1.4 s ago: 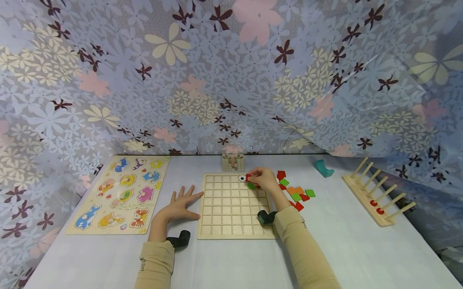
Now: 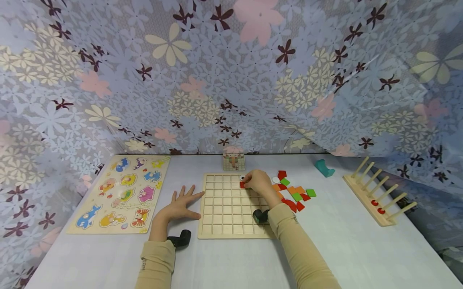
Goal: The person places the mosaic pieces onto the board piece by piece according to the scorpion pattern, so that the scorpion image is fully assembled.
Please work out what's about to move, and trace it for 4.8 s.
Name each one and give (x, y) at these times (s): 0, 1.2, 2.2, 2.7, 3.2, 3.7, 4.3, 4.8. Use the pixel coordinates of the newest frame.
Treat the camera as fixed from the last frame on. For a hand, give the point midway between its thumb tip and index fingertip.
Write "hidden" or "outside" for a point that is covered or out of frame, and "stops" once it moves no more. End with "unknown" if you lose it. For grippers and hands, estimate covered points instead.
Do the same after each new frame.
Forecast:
orange square mosaic piece: (292, 190) (292, 190) (292, 190) (292, 188) (288, 184) (278, 180) (264, 179) (249, 178)
right hand: (249, 184) (280, 181) (295, 188) (294, 186) (289, 181) (281, 177) (267, 176) (253, 177)

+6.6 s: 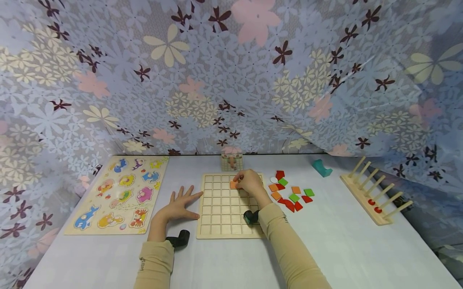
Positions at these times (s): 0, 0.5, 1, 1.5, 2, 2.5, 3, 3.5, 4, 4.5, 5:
red quarter-circle mosaic piece: (280, 187) (280, 187) (280, 187) (280, 187) (280, 187) (280, 187) (282, 186) (279, 180) (270, 179) (258, 178) (240, 177)
right hand: (240, 183) (240, 182) (253, 178) (270, 179) (284, 185) (283, 186) (284, 185) (280, 180) (276, 179) (264, 176) (244, 176)

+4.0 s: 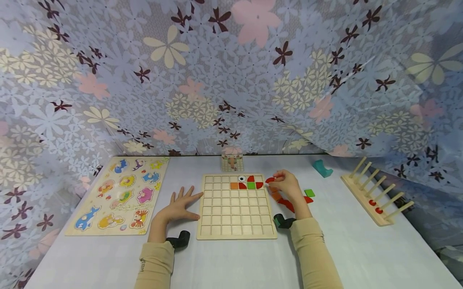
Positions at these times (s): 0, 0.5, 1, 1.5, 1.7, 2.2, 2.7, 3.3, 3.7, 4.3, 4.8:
red quarter-circle mosaic piece: (271, 180) (259, 179) (240, 178) (226, 182) (226, 185) stops
right hand: (277, 179) (265, 176) (245, 177) (231, 181) (231, 182) (233, 184) (234, 181) (247, 177) (258, 177) (278, 177) (288, 180)

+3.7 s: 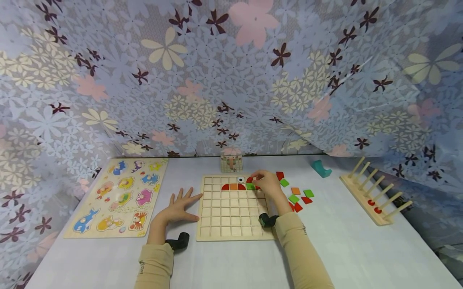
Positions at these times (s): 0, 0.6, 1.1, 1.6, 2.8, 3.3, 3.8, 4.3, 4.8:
green square mosaic piece: (284, 183) (284, 183) (284, 183) (284, 182) (271, 176) (252, 175) (236, 177) (224, 181) (217, 184)
right hand: (257, 178) (277, 177) (287, 180) (288, 182) (274, 174) (257, 173) (240, 175) (230, 179) (224, 181)

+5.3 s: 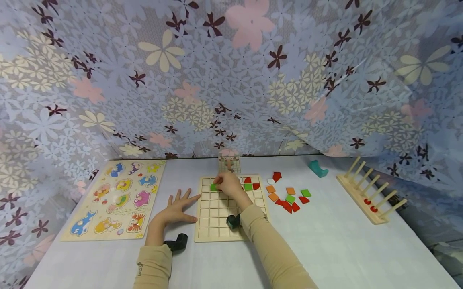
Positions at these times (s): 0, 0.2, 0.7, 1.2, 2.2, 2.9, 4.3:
red quarter-circle mosaic piece: (276, 178) (276, 178) (276, 178) (276, 178) hidden (276, 178) (253, 171)
right hand: (221, 184) (222, 185) (224, 184) (239, 173) (270, 174) (281, 179) (256, 172)

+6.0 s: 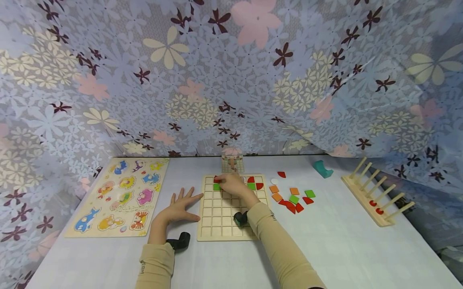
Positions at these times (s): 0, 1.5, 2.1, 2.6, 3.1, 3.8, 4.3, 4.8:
red quarter-circle mosaic piece: (282, 174) (282, 174) (282, 174) (281, 175) (280, 175) (279, 174) (271, 170) (248, 170)
right hand: (223, 180) (224, 179) (250, 170) (272, 170) (282, 176) (284, 173) (271, 168) (248, 169)

